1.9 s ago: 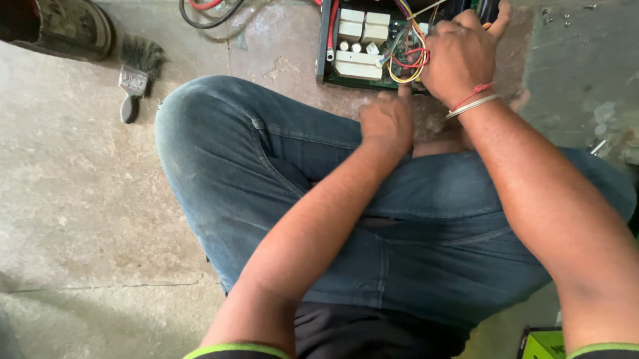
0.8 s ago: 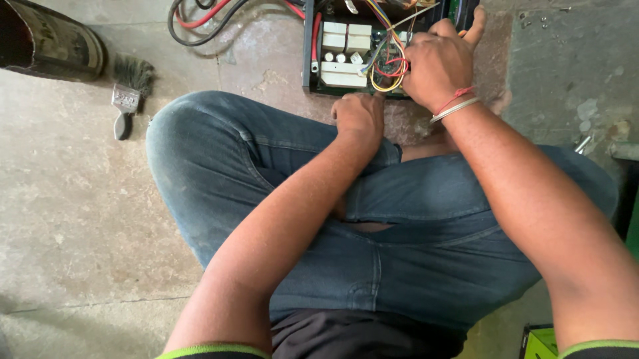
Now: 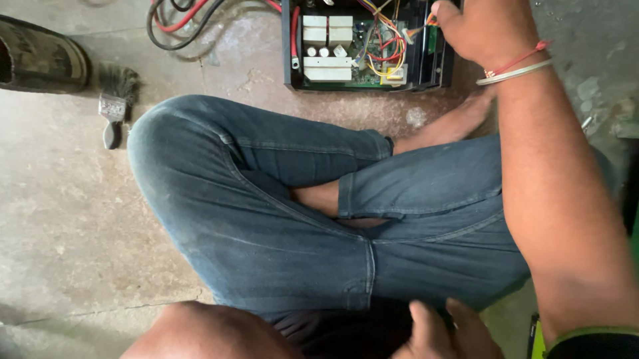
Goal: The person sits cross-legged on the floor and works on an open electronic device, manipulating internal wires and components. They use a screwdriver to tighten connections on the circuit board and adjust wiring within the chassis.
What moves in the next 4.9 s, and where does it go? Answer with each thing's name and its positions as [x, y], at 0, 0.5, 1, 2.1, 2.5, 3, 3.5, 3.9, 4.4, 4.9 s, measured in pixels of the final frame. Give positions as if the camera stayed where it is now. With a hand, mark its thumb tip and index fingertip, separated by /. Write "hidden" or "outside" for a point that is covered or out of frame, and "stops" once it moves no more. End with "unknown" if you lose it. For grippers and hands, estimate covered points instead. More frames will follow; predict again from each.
red and yellow wire bundle: [386, 50] [386, 50] [386, 50] [380, 11] [385, 6] [407, 46] [410, 36] [426, 26] [428, 18] [426, 15]
orange wires with white connector: hidden [415, 29] [440, 23] [422, 43] [455, 26] [459, 50] [437, 43] hidden hidden hidden
gray wire with small connector: [364, 48] [364, 48] [364, 48] hidden hidden [381, 40] [398, 29] [391, 25] [394, 28] [395, 21]
left hand: [403, 221]/[397, 210] [407, 186]/[402, 180] [376, 101]/[379, 84] [381, 8]/[384, 11] [374, 14]/outside [386, 56]/[378, 37] [410, 48]/[415, 34] [396, 40]/[394, 28] [407, 70]/[381, 47] [419, 62]/[408, 41]

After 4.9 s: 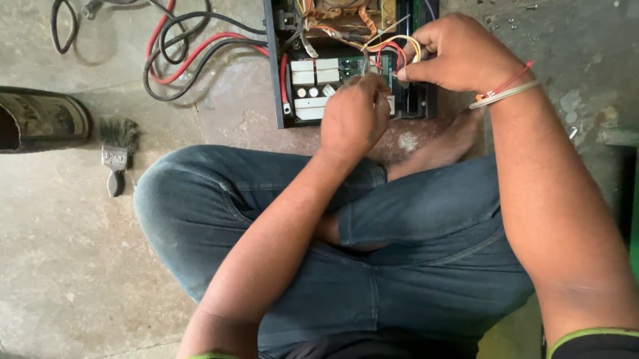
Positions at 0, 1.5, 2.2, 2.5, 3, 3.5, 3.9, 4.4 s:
red and yellow wire bundle: [397, 49] [398, 51] [399, 56] [391, 40] [393, 40] [390, 43] [395, 46] [405, 64]
orange wires with white connector: hidden hidden [424, 64] [421, 59] [402, 69] [394, 82] [410, 65] [447, 50]
left hand: [393, 99]/[380, 80] [394, 86]/[394, 59] [392, 84]/[394, 54] [390, 74]/[385, 48] [379, 73]/[384, 44] [371, 70]/[366, 55] [382, 80]/[373, 68] [389, 83]/[400, 65]
right hand: [404, 78]/[406, 65] [424, 43]/[404, 37] [433, 45]/[427, 42] [433, 52]/[432, 40] [408, 81]/[406, 59] [399, 92]/[398, 80] [424, 77]/[431, 59] [445, 64]/[455, 52]

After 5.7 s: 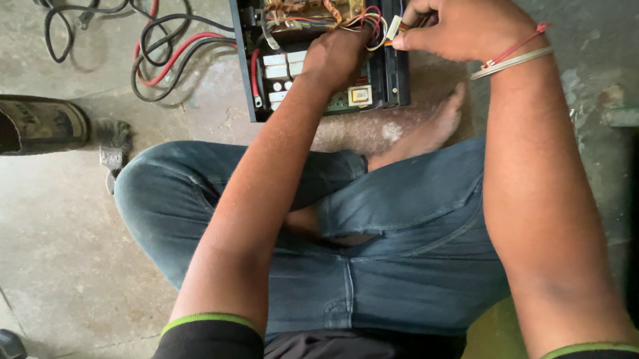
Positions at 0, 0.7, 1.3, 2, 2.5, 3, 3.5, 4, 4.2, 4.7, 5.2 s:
red and yellow wire bundle: [372, 26] [370, 29] [370, 40] [368, 44] [366, 39] [372, 29] [372, 35] [371, 40] [371, 41] stops
left hand: [362, 50]/[366, 39] [354, 48]/[365, 40] [355, 58]/[366, 40] [351, 62]/[365, 48] [349, 55]/[364, 39] [353, 45]/[365, 29] [356, 50]/[366, 39] [356, 56]/[368, 43] stops

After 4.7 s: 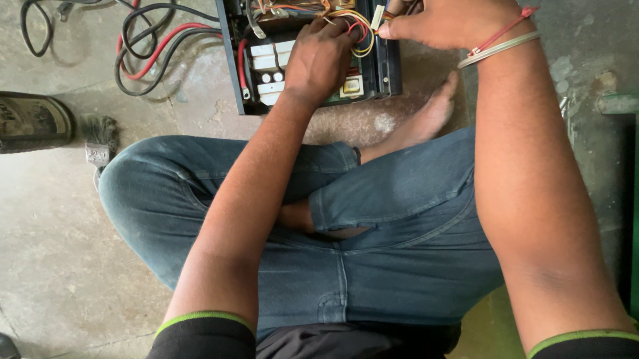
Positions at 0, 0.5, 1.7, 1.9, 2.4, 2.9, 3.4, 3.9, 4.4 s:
left hand: [346, 47]/[357, 34] [344, 47]/[358, 36] [345, 45]/[352, 33] [342, 49]/[353, 34] [342, 57]/[357, 31] [342, 60]/[356, 34] [346, 56]/[358, 37] [348, 55]/[359, 45] [350, 43]/[357, 42]

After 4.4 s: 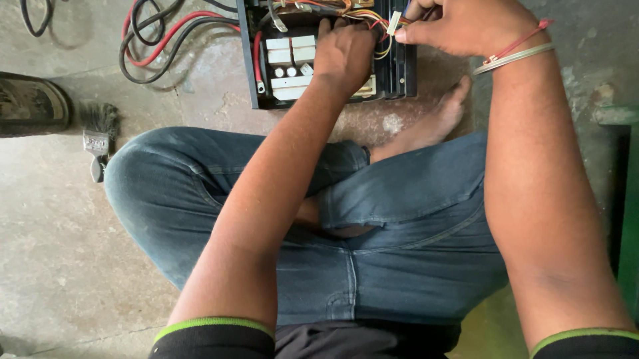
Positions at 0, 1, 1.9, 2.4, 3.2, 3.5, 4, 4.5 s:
orange wires with white connector: [395, 23] [408, 22] [399, 24] [398, 21] [360, 33] [361, 58] [372, 58] [380, 49]
left hand: [367, 44]/[373, 43] [366, 53]/[372, 42] [355, 42]/[357, 48] [360, 40]/[361, 45] [304, 70]/[307, 61] [327, 79]/[331, 66] [345, 56]/[340, 59] [335, 40]/[335, 40]
right hand: [400, 37]/[408, 26] [411, 35]/[420, 26] [405, 38]/[414, 26] [405, 32]/[417, 18] [385, 36]/[380, 24] [382, 54]/[380, 44] [386, 50]/[390, 48] [395, 42]/[394, 33]

